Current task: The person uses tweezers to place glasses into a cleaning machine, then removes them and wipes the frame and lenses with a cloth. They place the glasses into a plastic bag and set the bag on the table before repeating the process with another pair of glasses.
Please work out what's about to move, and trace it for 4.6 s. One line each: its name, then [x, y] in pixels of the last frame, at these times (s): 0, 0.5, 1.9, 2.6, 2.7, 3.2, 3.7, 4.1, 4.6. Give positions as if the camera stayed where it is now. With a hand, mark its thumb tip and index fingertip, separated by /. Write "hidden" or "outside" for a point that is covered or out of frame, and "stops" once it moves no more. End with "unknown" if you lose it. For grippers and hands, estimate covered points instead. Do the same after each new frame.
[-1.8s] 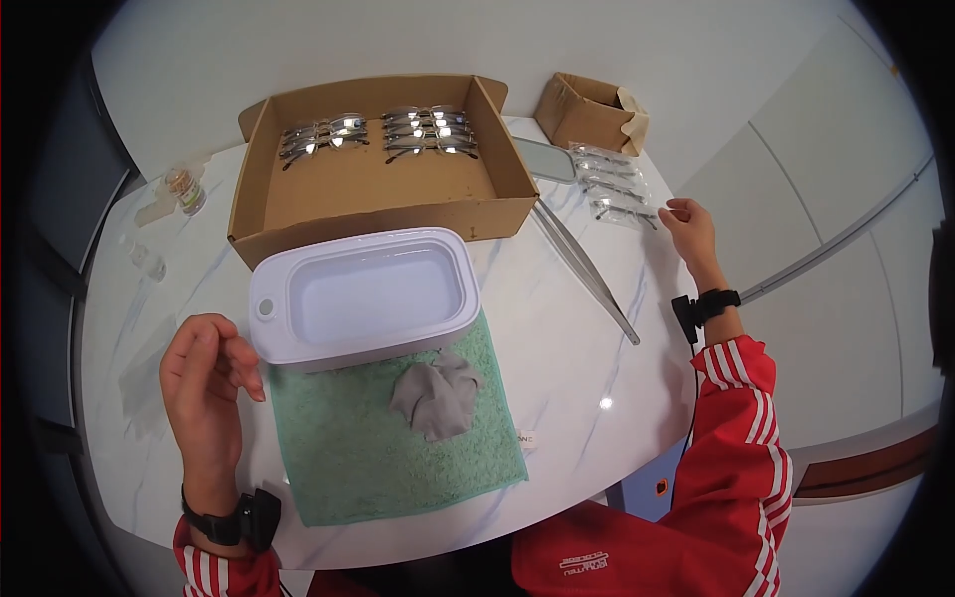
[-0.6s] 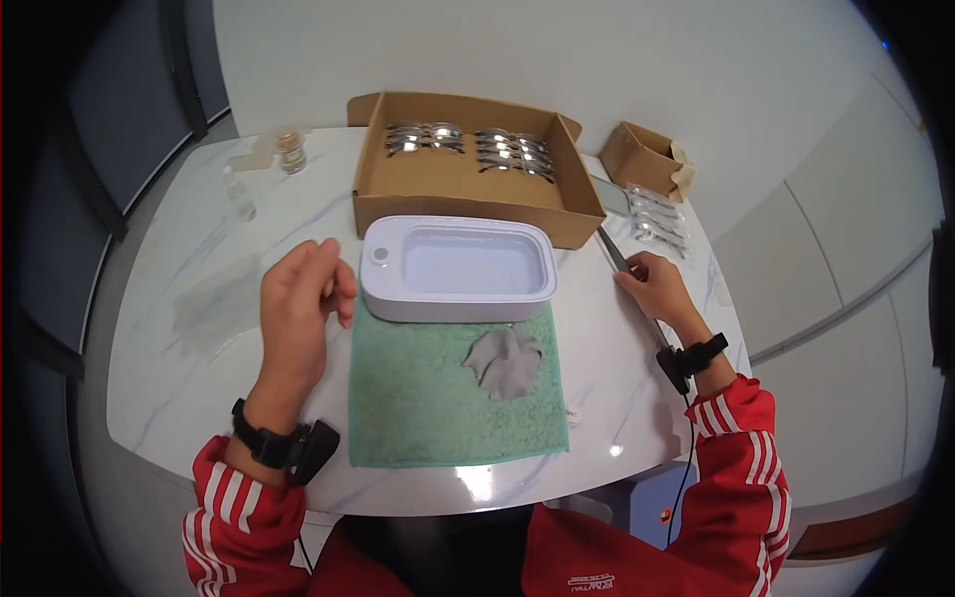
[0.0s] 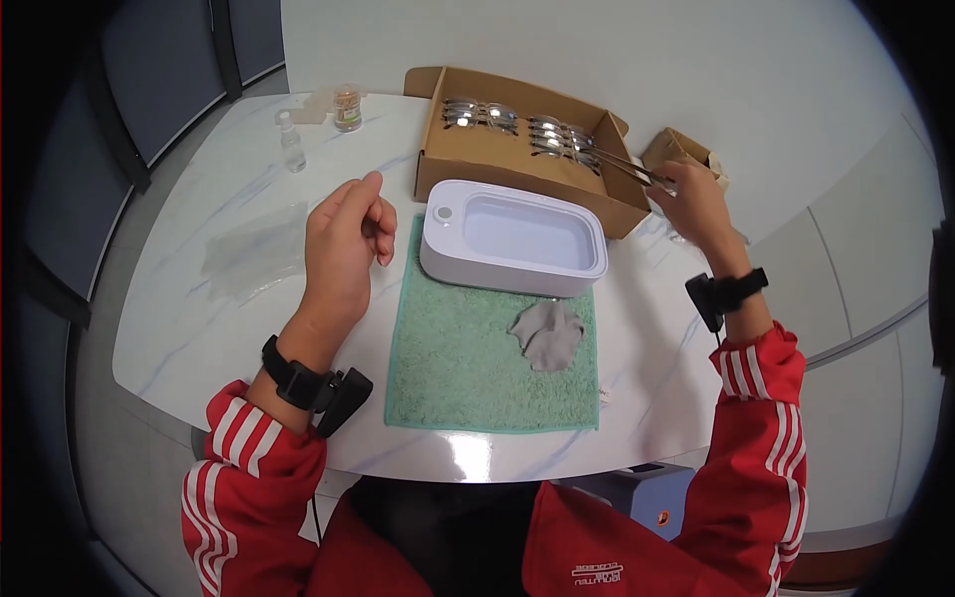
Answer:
long metal tweezers: [645, 175] [626, 158] [714, 142] [675, 264] [673, 265] [667, 264] [661, 265] [641, 262] [641, 261]
eyeglasses with black arms: [564, 152] [564, 152] [520, 245] stops
right hand: [659, 189]/[661, 177] [632, 168]/[632, 156] [723, 202]/[724, 178] [691, 240]/[670, 234] [692, 240]/[670, 235] [678, 240]/[655, 235] [673, 242]/[648, 240] [650, 242]/[630, 248] [651, 242]/[630, 246]

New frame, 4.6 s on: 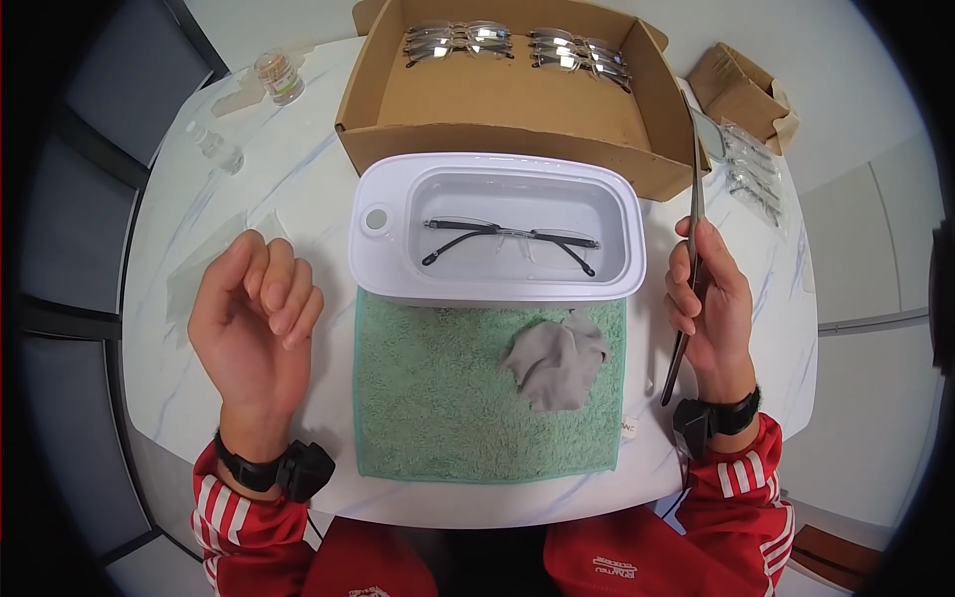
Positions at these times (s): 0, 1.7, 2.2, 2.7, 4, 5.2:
long metal tweezers: [695, 239] [698, 253] [705, 256] [706, 259] [669, 274] [664, 285]
right hand: [714, 226]/[682, 229] [714, 230]/[691, 236] [726, 225]/[692, 230] [721, 228]/[700, 233] [689, 313]/[694, 260] [698, 327]/[703, 279]

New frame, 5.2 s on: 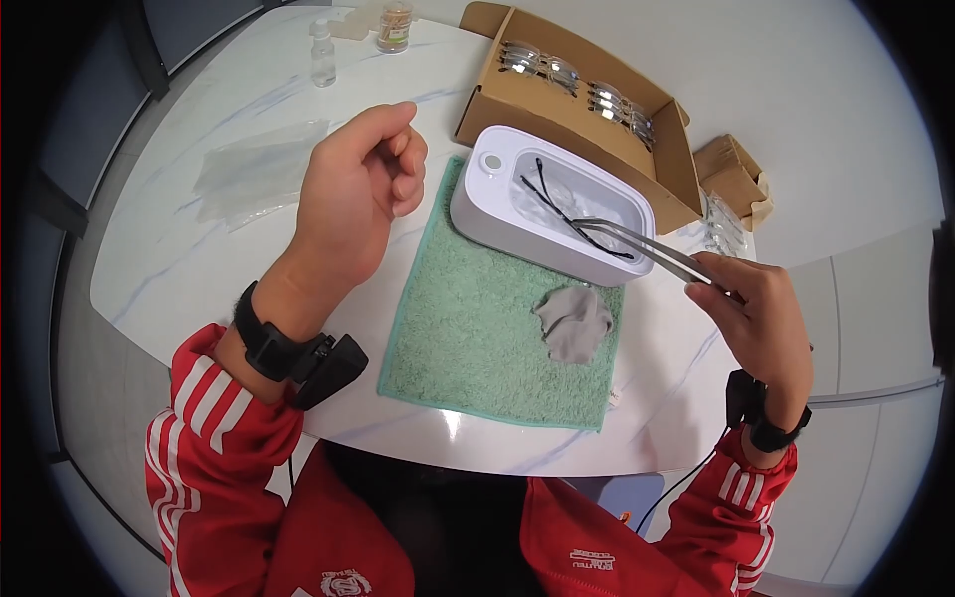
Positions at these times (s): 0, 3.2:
long metal tweezers: [680, 263] [696, 277]

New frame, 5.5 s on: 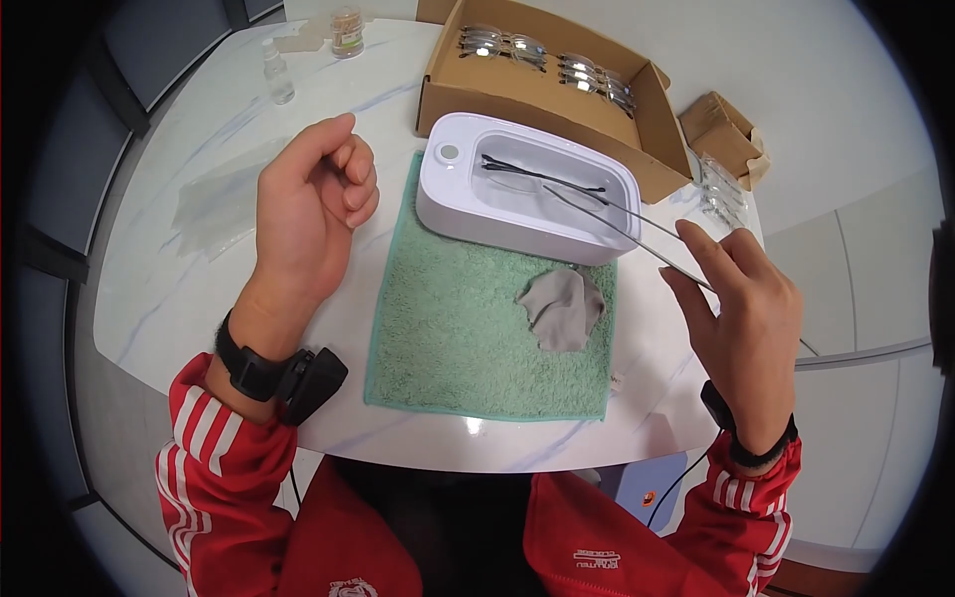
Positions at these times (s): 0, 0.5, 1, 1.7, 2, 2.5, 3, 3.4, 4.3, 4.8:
long metal tweezers: [666, 251] [684, 231] [688, 193] [688, 214] [676, 217] [671, 216] [693, 199] [727, 189] [696, 186] [692, 190]
eyeglasses with black arms: [542, 181] [547, 191] [549, 184] [549, 184] [549, 184] [549, 184] [566, 160] [589, 131] [566, 146] [561, 144]
right hand: [681, 276]/[690, 235] [696, 250]/[698, 219] [699, 227]/[698, 188] [709, 241]/[717, 208] [697, 245]/[704, 210] [695, 246]/[698, 211] [713, 233]/[718, 197] [745, 229]/[748, 185] [713, 218]/[708, 176] [705, 217]/[701, 173]

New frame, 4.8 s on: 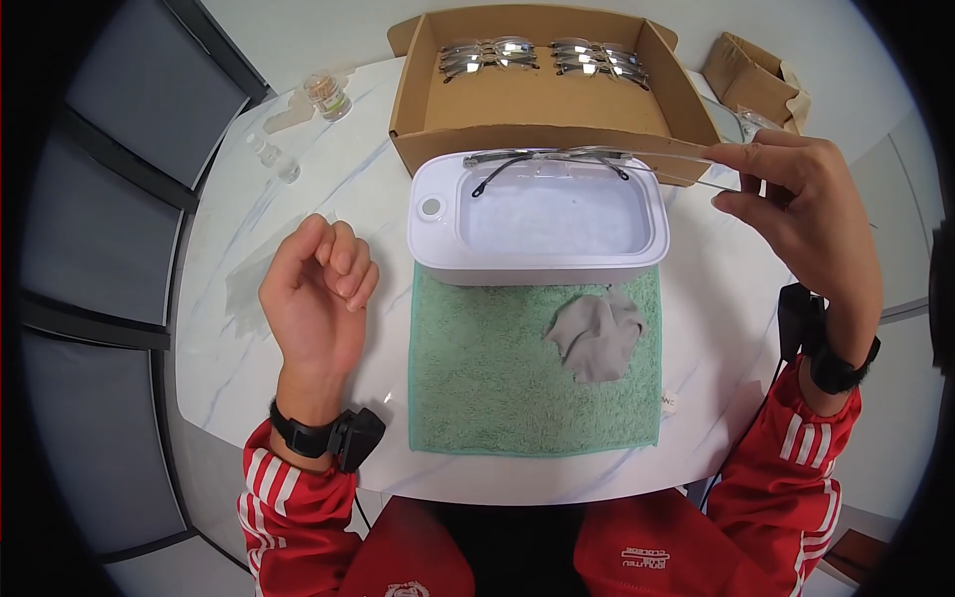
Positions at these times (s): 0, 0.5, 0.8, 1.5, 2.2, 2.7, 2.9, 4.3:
long metal tweezers: [709, 172] [701, 173] [708, 164] [688, 203] [699, 200] [699, 219] [701, 220] [668, 365]
eyeglasses with black arms: [549, 158] [544, 158] [539, 148] [544, 162] [539, 154] [552, 184] [548, 185] [536, 336]
right hand: [732, 201]/[713, 147] [725, 198]/[710, 149] [741, 201]/[722, 151] [729, 226]/[717, 183] [733, 231]/[726, 189] [734, 240]/[728, 200] [726, 240]/[720, 204] [705, 377]/[703, 350]

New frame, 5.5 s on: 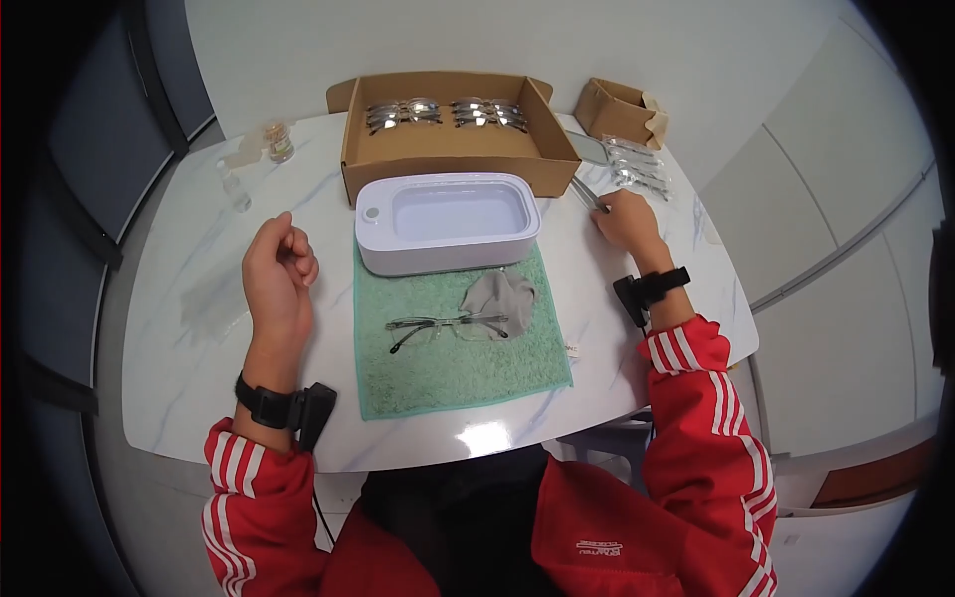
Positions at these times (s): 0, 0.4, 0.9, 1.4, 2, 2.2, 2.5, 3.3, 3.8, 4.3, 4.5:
eyeglasses with black arms: [448, 325] [448, 325] [448, 325] [448, 325] [454, 328] [440, 319] [456, 301] [404, 294] [460, 311] [450, 294] [476, 285]
left hand: [285, 214]/[287, 241] [263, 209]/[267, 235] [263, 210]/[266, 237] [314, 221]/[323, 234] [441, 325]/[446, 308] [428, 316]/[425, 299] [458, 285]/[456, 282] [391, 238]/[400, 252] [471, 287]/[459, 293] [454, 272]/[448, 286] [483, 255]/[475, 267]
right hand: [602, 213]/[606, 205] [615, 156]/[625, 172] [634, 151]/[643, 184] [589, 174]/[611, 207] [568, 184]/[587, 214] [553, 203]/[558, 221] [506, 283]/[495, 260] [530, 303]/[519, 298] [515, 295]/[515, 294] [544, 263]/[546, 279] [508, 268]/[503, 278]

